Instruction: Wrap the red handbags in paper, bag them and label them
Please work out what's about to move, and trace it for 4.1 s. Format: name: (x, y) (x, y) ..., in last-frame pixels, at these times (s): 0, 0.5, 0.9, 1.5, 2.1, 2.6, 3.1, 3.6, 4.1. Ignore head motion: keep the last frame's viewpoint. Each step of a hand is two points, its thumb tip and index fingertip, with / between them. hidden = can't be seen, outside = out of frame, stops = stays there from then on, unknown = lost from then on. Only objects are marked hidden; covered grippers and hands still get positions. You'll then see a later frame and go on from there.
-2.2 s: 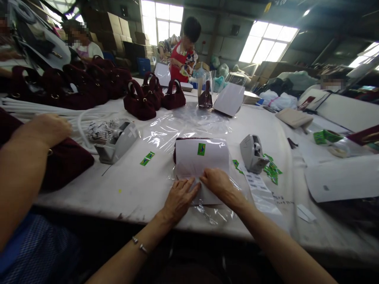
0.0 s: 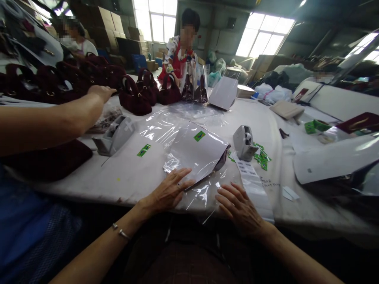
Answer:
red handbag wrapped in white paper and clear plastic: (197, 155) (197, 154) (195, 154) (193, 153) (192, 154) (193, 153) (194, 155) (192, 149) (193, 154)
left hand: (180, 190)/(195, 182) (193, 220)/(197, 186) (189, 185)/(190, 186) (181, 182)/(188, 173) (181, 180)/(189, 171) (181, 180)/(189, 171) (181, 182)/(188, 171) stops
right hand: (226, 202)/(216, 198) (220, 195)/(210, 194) (199, 165)/(199, 168) (201, 164)/(199, 166) (257, 141)/(258, 148) (253, 139)/(251, 142) (255, 158)/(259, 160) (182, 168)/(186, 169) (186, 161)/(183, 155)

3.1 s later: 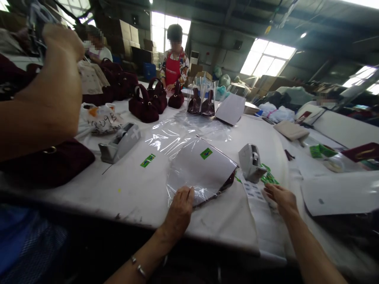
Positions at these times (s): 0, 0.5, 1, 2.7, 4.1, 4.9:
red handbag wrapped in white paper and clear plastic: (202, 172) (201, 166) (201, 170) (202, 172) (200, 168) (198, 183)
left hand: (186, 200)/(195, 189) (188, 201)/(195, 189) (187, 202)/(195, 190) (188, 200)/(194, 189) (187, 199)/(195, 191) (195, 156)/(191, 158)
right hand: (265, 181)/(268, 184) (190, 186)/(193, 188) (193, 177)/(190, 170) unknown

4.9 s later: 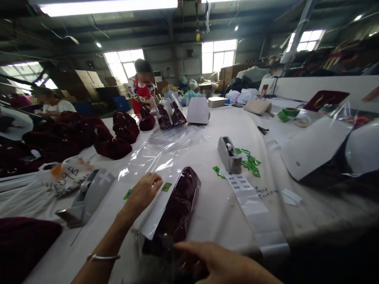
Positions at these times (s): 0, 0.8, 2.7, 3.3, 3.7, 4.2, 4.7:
red handbag wrapped in white paper and clear plastic: (171, 209) (174, 212) (174, 209) (173, 209) (173, 209) (168, 217) (164, 216)
left hand: (162, 180)/(162, 183) (197, 174)/(198, 169) (190, 175)/(191, 168) (189, 176)/(191, 169) (189, 177)/(191, 168) (193, 219)/(196, 222) outside/(184, 258)
right hand: outside/(175, 245) (210, 161)/(209, 160) (239, 167)/(242, 170) (189, 183)/(195, 189) (195, 194)/(188, 187) outside/(177, 276) (188, 278)/(190, 282)

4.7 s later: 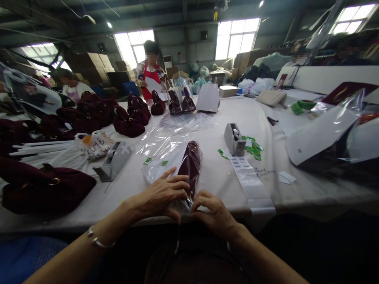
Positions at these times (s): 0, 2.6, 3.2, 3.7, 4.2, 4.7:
red handbag wrapped in white paper and clear plastic: (176, 174) (176, 166) (177, 169) (177, 170) (177, 170) (187, 151)
left hand: (184, 217)/(190, 201) (187, 191)/(190, 188) (188, 192)/(191, 188) (189, 194)/(191, 190) (183, 187)/(185, 176) (171, 155)/(171, 147)
right hand: (193, 211)/(194, 213) (242, 137)/(242, 141) (198, 182)/(200, 184) (195, 178)/(203, 177) (205, 161)/(206, 165) (203, 130)/(196, 137)

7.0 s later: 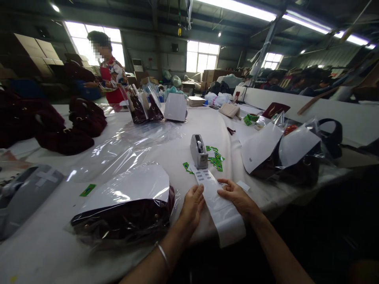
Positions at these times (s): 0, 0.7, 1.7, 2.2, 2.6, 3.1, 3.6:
white strip of printed labels: (219, 204) (212, 202) (214, 199) (215, 201) (214, 205) (214, 206) (207, 211)
left hand: (204, 184)/(204, 182) (210, 185)/(207, 180) (207, 178)/(204, 173) (207, 177)/(204, 173) (204, 172)/(203, 175) (202, 172)/(202, 179) (200, 186)/(199, 186)
right hand: (217, 190)/(218, 182) (203, 166)/(200, 162) (205, 178)/(208, 176) (205, 177)/(206, 176) (207, 178)/(208, 179) (209, 181)/(208, 182) (195, 179)/(195, 179)

